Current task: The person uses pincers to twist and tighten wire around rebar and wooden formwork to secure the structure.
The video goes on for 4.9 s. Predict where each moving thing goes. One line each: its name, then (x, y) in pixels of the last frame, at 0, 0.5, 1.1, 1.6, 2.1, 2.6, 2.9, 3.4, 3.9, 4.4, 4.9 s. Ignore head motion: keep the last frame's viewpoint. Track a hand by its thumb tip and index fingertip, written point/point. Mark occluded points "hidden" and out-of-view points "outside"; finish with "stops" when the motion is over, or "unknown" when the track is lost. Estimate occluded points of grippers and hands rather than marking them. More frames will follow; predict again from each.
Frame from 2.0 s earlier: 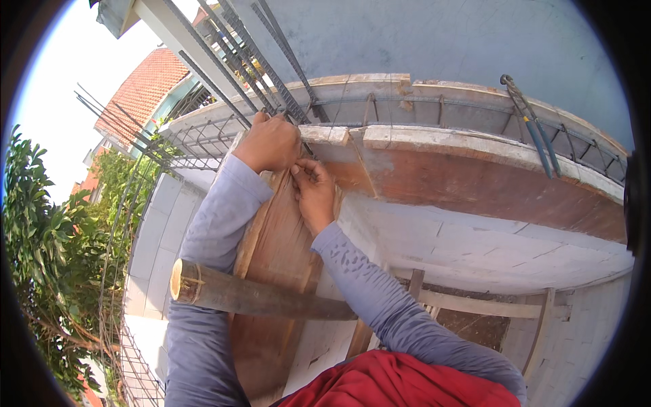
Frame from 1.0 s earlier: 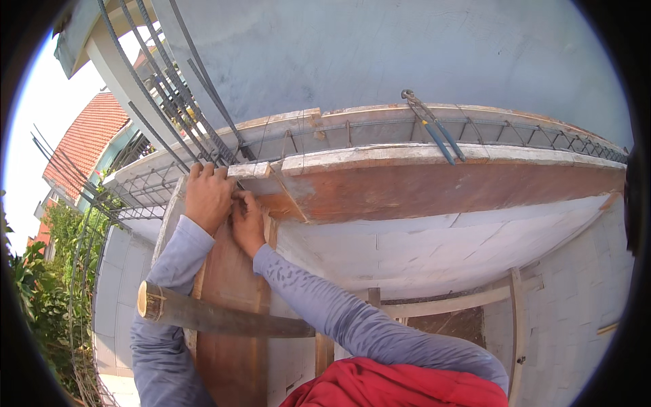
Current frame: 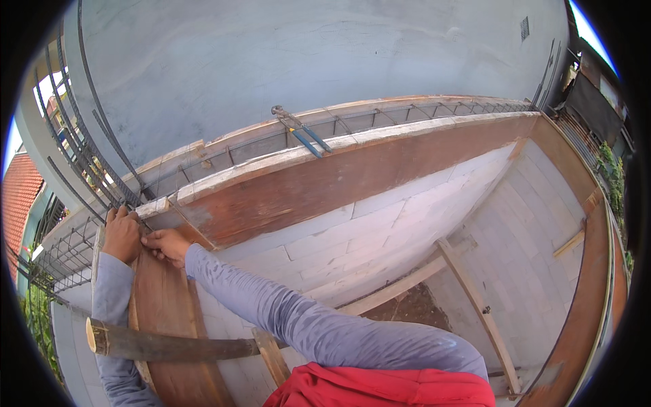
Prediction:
thin tie wire: (143, 230) (146, 221) (147, 221) (148, 230) (152, 230) (166, 227) (164, 223) (166, 236) (169, 231) (168, 223) (169, 221)
left hand: (142, 237)/(138, 231) (143, 234)/(141, 231) (145, 230)/(145, 228) (144, 242)/(141, 237) (149, 234)/(138, 226) (156, 230)/(149, 224) (156, 228)/(150, 224) (160, 229)/(151, 223) (163, 227)/(154, 222) (157, 216)/(152, 215) (160, 218)/(155, 216)
right hand: (143, 240)/(144, 243) (155, 234)/(153, 226) (156, 239)/(155, 226) (143, 240)/(144, 242) (150, 239)/(152, 234) (159, 234)/(159, 229) (163, 232)/(159, 230) (160, 231)/(159, 233) (161, 234)/(159, 234) (157, 229)/(158, 229) (159, 231)/(163, 227)

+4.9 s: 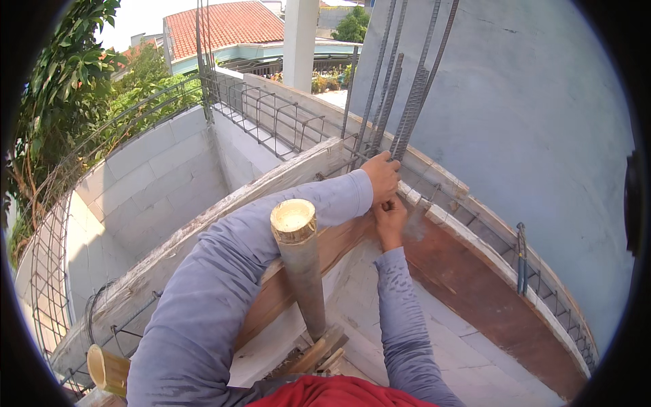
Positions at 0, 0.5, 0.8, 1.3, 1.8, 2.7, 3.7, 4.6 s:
thin tie wire: (389, 202) (383, 199) (374, 190) (372, 179) (378, 177) (326, 149) (330, 139) (314, 136)
left hand: (386, 193)/(383, 187) (378, 192)/(378, 184) (356, 143)/(361, 145) (345, 161)/(351, 161) (314, 143)/(312, 144) (307, 166)/(318, 163) (307, 169)/(312, 166) (315, 126)/(314, 120)
right hand: (373, 198)/(377, 198) (378, 199)/(382, 200) (375, 198)/(375, 200) (375, 180)/(374, 183) (382, 181)/(383, 180) (335, 154)/(330, 153) (325, 138)/(326, 140) (310, 139)/(321, 142)

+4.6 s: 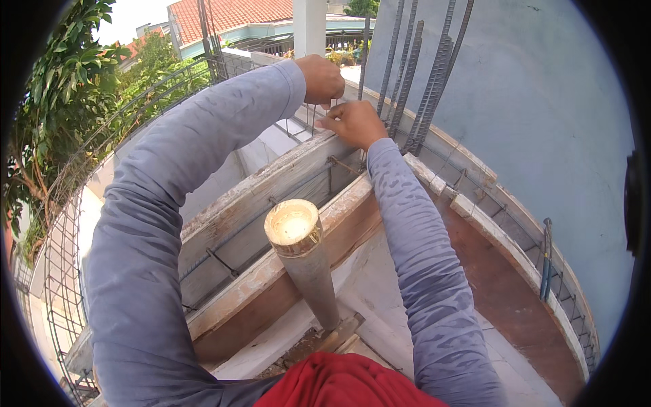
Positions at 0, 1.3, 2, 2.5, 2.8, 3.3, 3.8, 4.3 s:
thin tie wire: (325, 113) (400, 170) (391, 150) (396, 162) (394, 163) (401, 150) (390, 152) (389, 154)
left hand: (326, 102)/(325, 96) (377, 147)/(384, 140) (374, 158)/(381, 155) (389, 160)/(385, 157) (387, 159)/(382, 158) (391, 151)/(397, 147) (377, 147)/(385, 141) (368, 150)/(375, 148)
right hand: (321, 117)/(334, 120) (396, 182)/(399, 182) (393, 138)/(394, 135) (398, 171)/(402, 174) (396, 167)/(399, 169) (390, 170)/(392, 164) (404, 165)/(402, 161) (396, 167)/(399, 165)

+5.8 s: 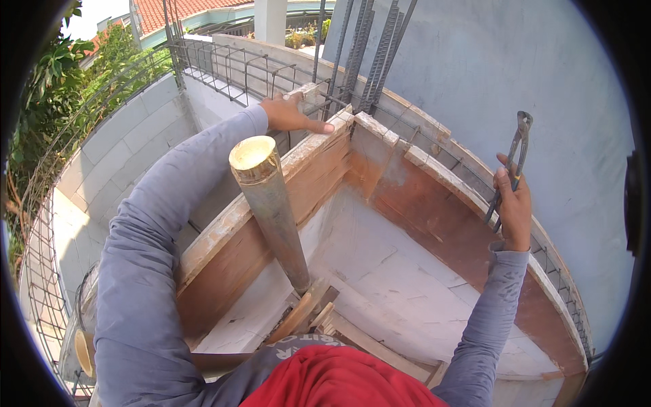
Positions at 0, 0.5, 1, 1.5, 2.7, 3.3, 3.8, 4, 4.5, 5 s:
blue-handled pincers: (512, 171) (404, 112) (401, 119) (390, 113) (403, 139) (412, 147) (486, 149) (493, 169) (486, 181) (486, 181)
thin tie wire: (352, 124) (352, 124) (354, 117) (349, 117) hidden (367, 135) (356, 119) (356, 119) (356, 119) (349, 103)
left hand: (329, 134)/(296, 92) (338, 141)/(306, 94) (338, 144)/(309, 97) (337, 142)/(311, 96) (369, 156)/(393, 114) (392, 123)/(402, 110) (325, 93)/(328, 93) (324, 95)/(324, 95) (330, 97)/(331, 93) (340, 115)/(344, 108)
right hand: (503, 169)/(497, 169) (422, 124)/(413, 113) (418, 131)/(404, 116) (411, 124)/(398, 111) (412, 161)/(426, 159) (443, 154)/(442, 148) (480, 158)/(484, 159) (490, 176)/(500, 177) (403, 151)/(417, 146) (345, 92)/(347, 92)

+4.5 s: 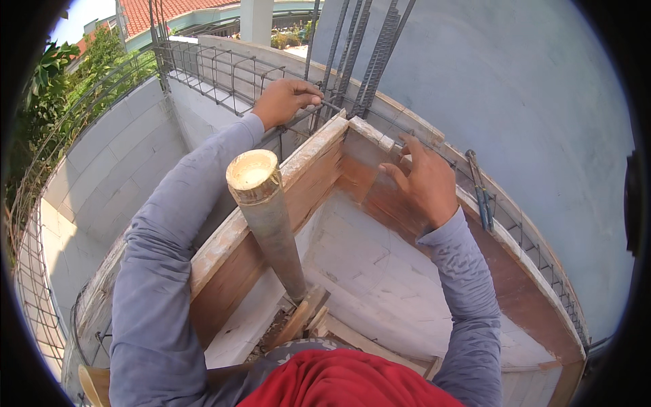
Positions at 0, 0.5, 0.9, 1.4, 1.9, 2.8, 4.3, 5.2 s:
thin tie wire: (346, 122) (338, 107) (335, 106) (341, 105) (349, 147) (352, 139) (347, 101) (349, 126)
left hand: (318, 101)/(319, 97) (328, 119)/(332, 113) (339, 115)/(335, 115) (298, 80)/(300, 83) (269, 104)/(274, 110) (278, 108)/(283, 115) (281, 92)/(282, 95) (326, 107)/(331, 105)
right hand: (396, 157)/(410, 151) (334, 96)/(337, 96) (339, 100)/(346, 93) (352, 106)/(352, 104) (363, 150)/(363, 145) (350, 139)/(356, 131) (348, 94)/(355, 97) (362, 147)/(356, 139)

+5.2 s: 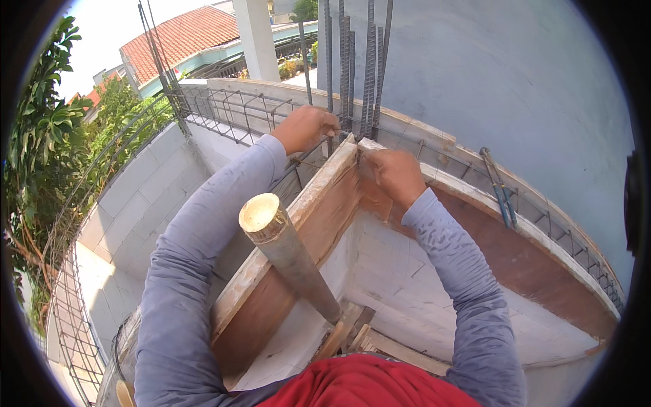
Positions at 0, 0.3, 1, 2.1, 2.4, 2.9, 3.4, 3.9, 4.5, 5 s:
blue-handled pincers: (498, 186) (498, 186) (498, 186) (498, 186) (498, 186) (498, 186) (498, 182) (517, 162) (400, 156) (396, 154)
thin tie wire: (357, 150) (355, 166) (350, 143) (362, 142) (347, 140) (345, 159) (357, 152) stops
left hand: (332, 135)/(336, 132) (336, 146)/(341, 141) (344, 149)/(350, 144) (355, 143)/(356, 141) (328, 115)/(336, 113) (303, 140)/(306, 138) (301, 135)/(296, 124) (323, 144)/(324, 139) (340, 145)/(360, 142) (340, 146)/(361, 141)
right hand: (373, 167)/(366, 160) (364, 186)/(359, 175) (358, 134)/(357, 131) (363, 158)/(358, 151) (362, 153)/(360, 148) (355, 171)/(351, 167) (492, 186)/(505, 176) (515, 154)/(502, 155) (426, 164)/(413, 146) (408, 163)/(415, 160)

